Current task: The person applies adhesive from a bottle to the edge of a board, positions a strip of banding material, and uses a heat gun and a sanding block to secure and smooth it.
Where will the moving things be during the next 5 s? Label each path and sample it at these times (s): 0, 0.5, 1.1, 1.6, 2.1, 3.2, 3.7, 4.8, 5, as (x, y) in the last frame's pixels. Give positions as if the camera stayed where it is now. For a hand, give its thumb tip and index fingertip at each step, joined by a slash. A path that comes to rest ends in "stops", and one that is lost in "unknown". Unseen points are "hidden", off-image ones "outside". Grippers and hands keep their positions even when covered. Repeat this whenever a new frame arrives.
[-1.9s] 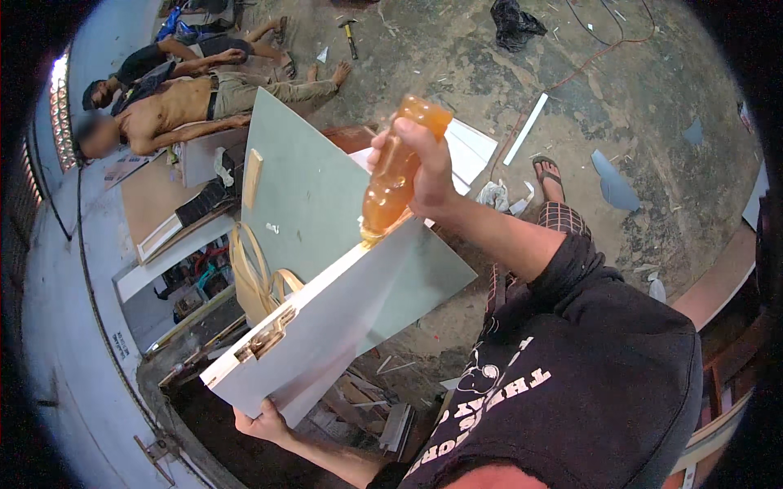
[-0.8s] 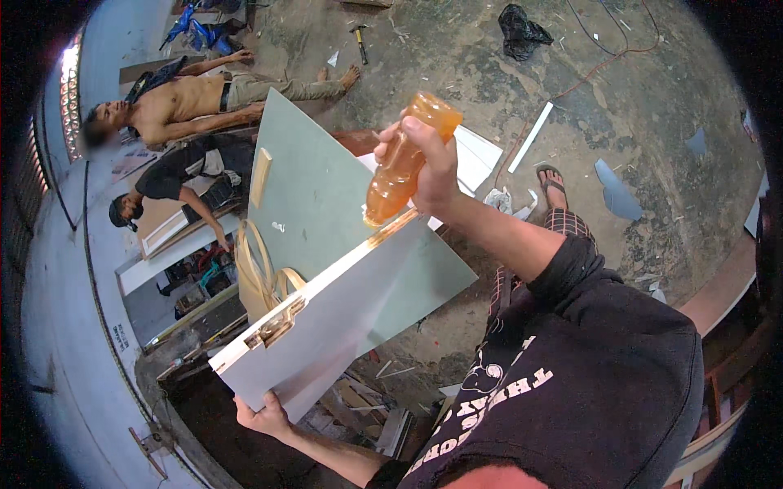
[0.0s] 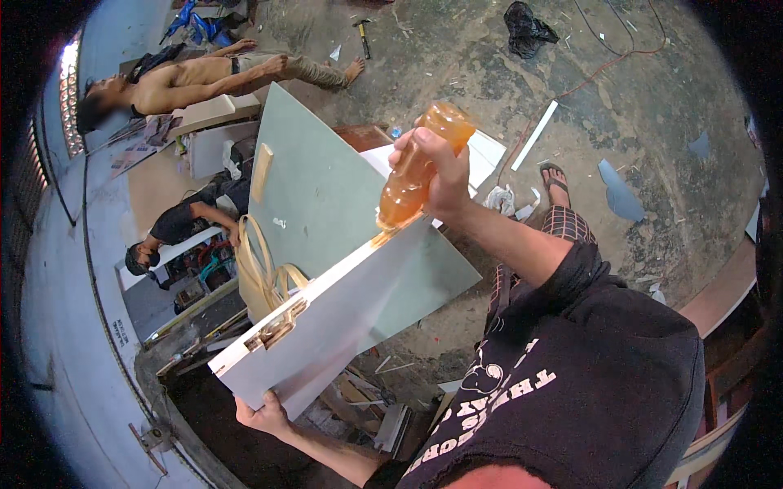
plastic bottle of amber glue: (422, 166) (428, 159) (428, 166) (417, 168) (326, 200) (324, 193) (174, 266) (212, 260) (201, 256)
white board with metal hinges: (328, 312) (330, 313) (330, 313) (329, 318) (325, 327) (326, 328) (320, 332) stops
left hand: (266, 387)/(251, 380) (264, 385)/(252, 381) (263, 385)/(252, 381) (270, 387)/(257, 383) (274, 382)/(262, 389) (276, 380)/(262, 385) (283, 377)/(266, 386) (288, 371)/(270, 386) (288, 371)/(270, 385)
right hand: (422, 130)/(410, 134) (423, 131)/(416, 126) (427, 131)/(415, 134) (416, 125)/(406, 124) (319, 142)/(298, 140) (316, 142)/(296, 137) (132, 199)/(130, 205) (186, 151)/(156, 172) (183, 143)/(145, 175)

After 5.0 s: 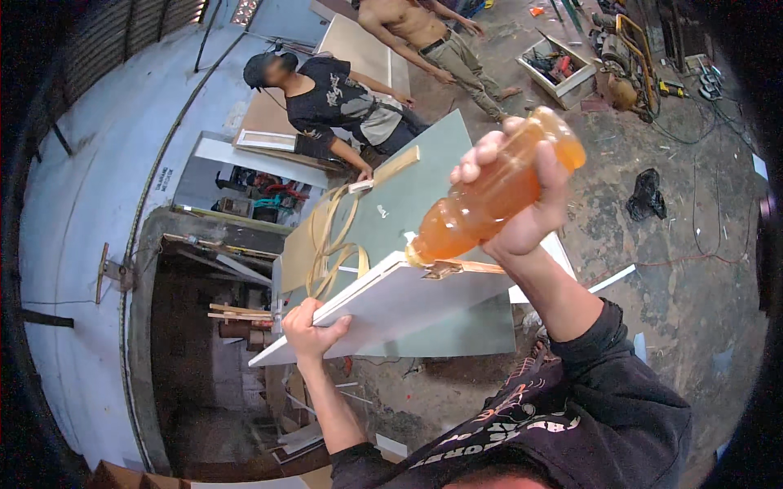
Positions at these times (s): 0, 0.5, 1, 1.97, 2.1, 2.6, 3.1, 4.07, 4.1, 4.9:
plastic bottle of amber glue: (497, 187) (495, 195) (505, 201) (499, 189) (501, 194) (503, 193) (529, 220) (537, 233) (540, 235) (547, 240)
left hand: (351, 316)/(321, 315) (348, 315)/(319, 311) (346, 313)/(319, 311) (343, 313)/(319, 312) (343, 314)/(319, 312) (343, 313)/(316, 313) (339, 315)/(315, 311) stops
right hand: (556, 145)/(509, 124) (550, 153)/(504, 127) (547, 166)/(508, 143) (544, 150)/(509, 133) (535, 153)/(504, 140) (526, 154)/(502, 144) (549, 185)/(533, 183) (557, 208)/(540, 202) (558, 210)/(541, 207) (561, 213)/(550, 218)

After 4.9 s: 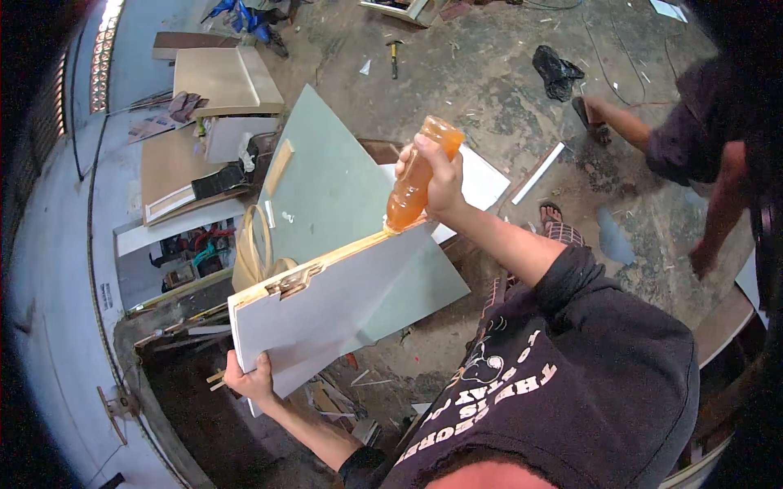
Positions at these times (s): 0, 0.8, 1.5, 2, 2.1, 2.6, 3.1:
plastic bottle of amber glue: (421, 174) (451, 173) (471, 173) (467, 173) (463, 175) (458, 171) (439, 164)
right hand: (420, 137)/(413, 148) (448, 144)/(447, 148) (470, 147)/(472, 151) (464, 146)/(464, 150) (461, 146)/(462, 150) (461, 139)/(460, 143) (452, 127)/(439, 130)

